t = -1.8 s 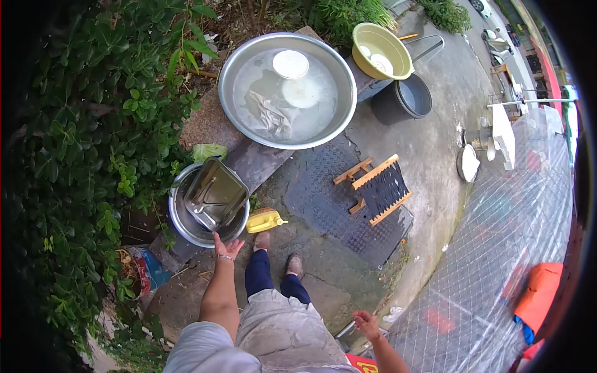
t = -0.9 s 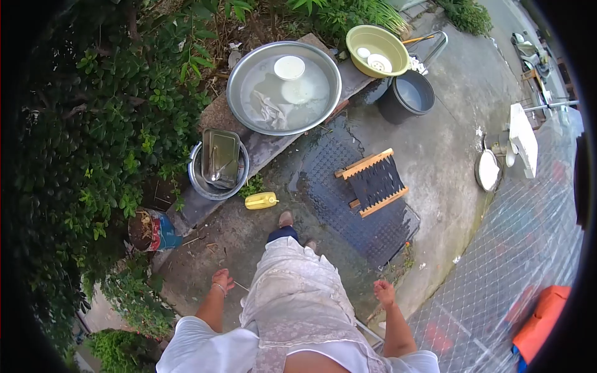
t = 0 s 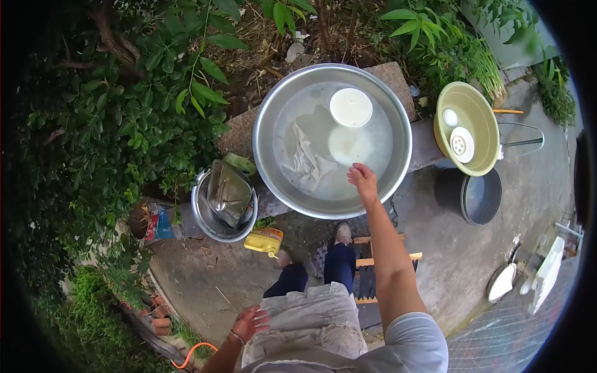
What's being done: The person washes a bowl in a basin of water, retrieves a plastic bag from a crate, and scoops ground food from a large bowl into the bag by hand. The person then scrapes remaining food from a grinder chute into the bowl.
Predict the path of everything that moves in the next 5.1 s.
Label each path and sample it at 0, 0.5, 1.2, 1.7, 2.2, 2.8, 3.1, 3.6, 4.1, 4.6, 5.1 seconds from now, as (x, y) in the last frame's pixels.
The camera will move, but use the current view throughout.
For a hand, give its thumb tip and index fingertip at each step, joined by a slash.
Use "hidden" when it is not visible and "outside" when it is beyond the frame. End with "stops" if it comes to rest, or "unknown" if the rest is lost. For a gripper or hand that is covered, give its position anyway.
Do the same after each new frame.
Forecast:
small white bowl: (351, 107) (351, 107) (284, 146) (241, 178) (217, 189) (364, 155) (354, 145) (295, 146) (221, 174) (246, 159) (354, 146)
left hand: (252, 311)/(259, 307) (270, 313)/(276, 312) (268, 319)/(276, 317) (268, 331)/(273, 327) (267, 332)/(271, 328) (270, 325)/(277, 323) (275, 322)/(283, 320) (275, 321)/(283, 319) (265, 329)/(272, 326) (261, 330)/(267, 326) (267, 322)/(275, 319)
right hand: (353, 170)/(353, 165) (352, 119)/(354, 120) (300, 155)/(302, 148) (254, 176)/(255, 168) (224, 178)/(213, 166) (374, 164)/(379, 158) (362, 155)/(368, 148) (305, 159)/(307, 148) (225, 179)/(227, 165) (249, 178)/(261, 156) (356, 154)/(367, 152)

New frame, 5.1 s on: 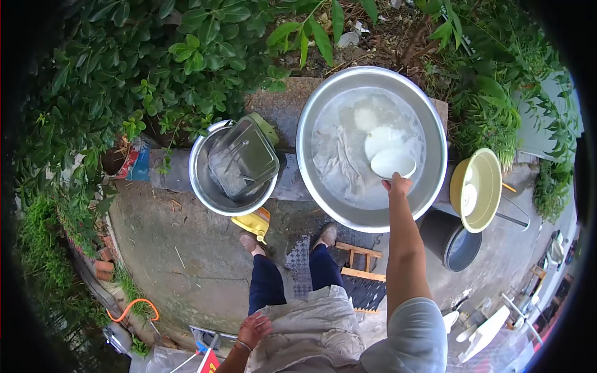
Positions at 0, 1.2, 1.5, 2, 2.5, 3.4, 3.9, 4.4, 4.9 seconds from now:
small white bowl: (393, 164) (391, 142) (391, 142) (391, 142) (391, 142) (391, 142) hidden hidden hidden
right hand: (395, 174)/(401, 175) outside outside outside outside (491, 338)/(491, 336) (504, 324)/(504, 322) (536, 296)/(536, 294) (528, 300)/(528, 299)

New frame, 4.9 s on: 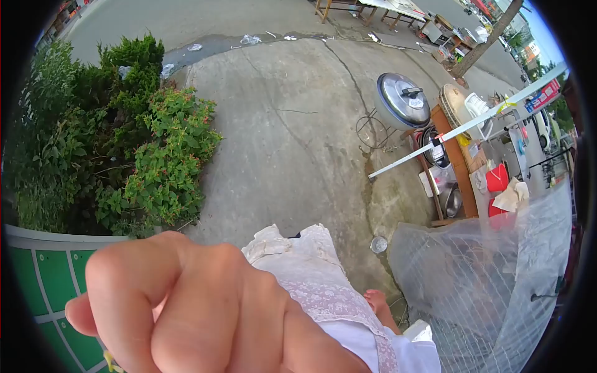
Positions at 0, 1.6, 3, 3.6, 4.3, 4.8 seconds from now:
left hand: (96, 344)/(138, 350) (327, 32)/(325, 32) (445, 65)/(445, 65) (527, 136)/(525, 135) (555, 168)/(555, 170) (561, 201)/(560, 203)
right hand: (367, 294)/(365, 291) (369, 71)/(366, 75) (451, 83)/(448, 85) (481, 114)/(479, 115) (509, 199)/(508, 201) (512, 214)/(511, 214)

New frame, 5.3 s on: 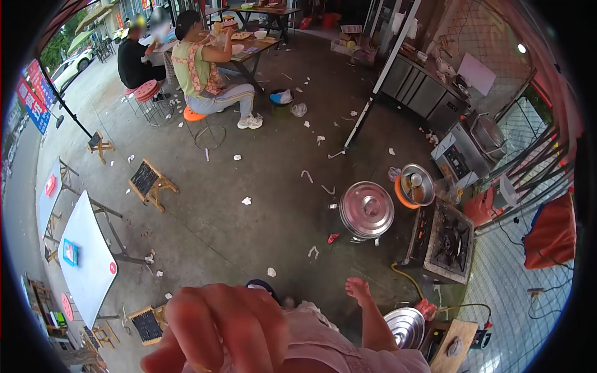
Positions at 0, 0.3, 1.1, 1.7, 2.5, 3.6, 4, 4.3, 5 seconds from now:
left hand: (176, 369)/(225, 363) (318, 57)/(301, 52) (360, 3)/(359, 1) (350, 12)/(351, 11) (323, 40)/(321, 41) (326, 20)/(324, 21) (322, 15)/(321, 16) (313, 17)/(312, 17) (323, 13)/(323, 13)
right hand: (350, 285)/(348, 282) (346, 227)/(344, 225) (359, 124)/(358, 126) (361, 90)/(361, 92) (349, 42)/(349, 44) (345, 25)/(346, 27) (344, 26)/(345, 28) (342, 22)/(341, 23) (353, 26)/(354, 28)

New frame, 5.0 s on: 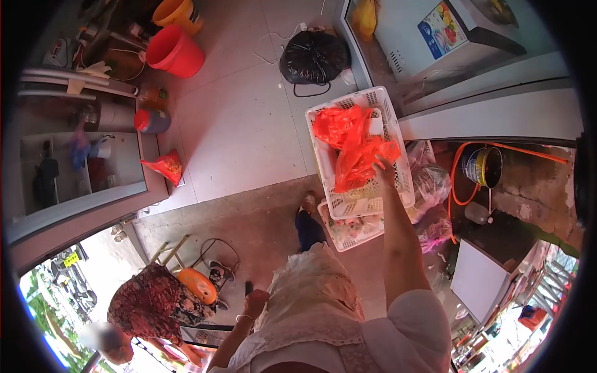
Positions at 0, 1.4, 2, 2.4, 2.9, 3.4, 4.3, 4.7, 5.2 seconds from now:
red plastic bag: (364, 160) (339, 350) (379, 372) (407, 360) (425, 369) outside outside outside outside
left hand: (268, 299)/(269, 298) (369, 318)/(369, 311) (400, 369)/(407, 365) (429, 354)/(434, 351) (438, 368)/(442, 364) outside outside outside outside
right hand: (373, 163)/(376, 157) outside outside (382, 371)/(384, 370) outside outside outside outside outside

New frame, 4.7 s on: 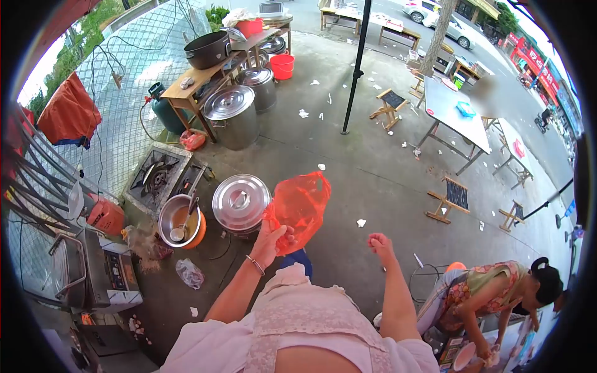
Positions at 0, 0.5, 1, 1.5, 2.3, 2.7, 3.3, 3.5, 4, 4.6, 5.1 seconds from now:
red plastic bag: (298, 209) (305, 109) (303, 53) (299, 29) (314, 11) (316, 6) (313, 9) (306, 8) (294, 7) (265, 5) (241, 7)
left hand: (284, 229)/(280, 214) (293, 102)/(289, 102) (293, 51)/(289, 51) (303, 30)/(300, 31) (315, 11)/(314, 12) (319, 6)/(318, 8) (311, 3)/(308, 3) (300, 4)/(298, 5) (290, 8)/(290, 9) (257, 9)/(257, 8) (237, 9)/(237, 9)
right hand: (373, 244)/(371, 240) (393, 230)/(391, 231) (331, 59)/(331, 59) (339, 90)/(340, 92) (343, 41)/(342, 42) (346, 41)/(346, 43) (318, 12)/(317, 13) (317, 10)/(315, 11) (299, 4)/(297, 5) (269, 1)/(268, 2) (241, 5)/(240, 6)

